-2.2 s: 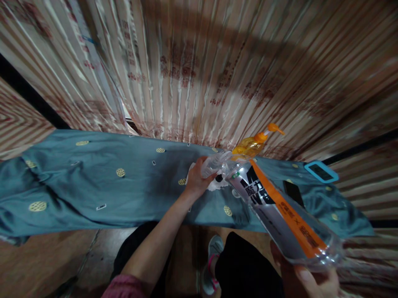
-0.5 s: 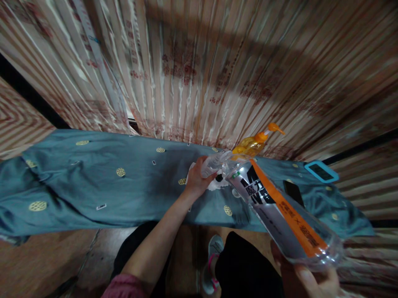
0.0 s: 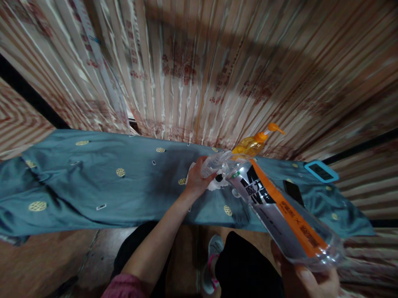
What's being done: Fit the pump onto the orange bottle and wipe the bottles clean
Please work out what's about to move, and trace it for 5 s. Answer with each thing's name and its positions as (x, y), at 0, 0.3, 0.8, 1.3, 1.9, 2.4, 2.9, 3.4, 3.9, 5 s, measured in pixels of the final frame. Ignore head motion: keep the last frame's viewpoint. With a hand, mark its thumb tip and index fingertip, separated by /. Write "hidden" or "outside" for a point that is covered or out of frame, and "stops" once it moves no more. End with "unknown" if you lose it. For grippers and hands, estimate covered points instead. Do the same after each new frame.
large clear bottle with orange and silver label: (285, 217) (285, 217) (285, 217) (285, 217) (276, 215) (274, 212) (272, 210) (269, 208) (270, 207) hidden
right hand: (289, 255)/(305, 233) (288, 254)/(304, 234) (288, 255)/(305, 234) (292, 252)/(305, 231) (288, 252)/(302, 229) (284, 252)/(297, 224) (287, 253)/(297, 226) (288, 250)/(297, 221) (290, 247)/(301, 218) unknown

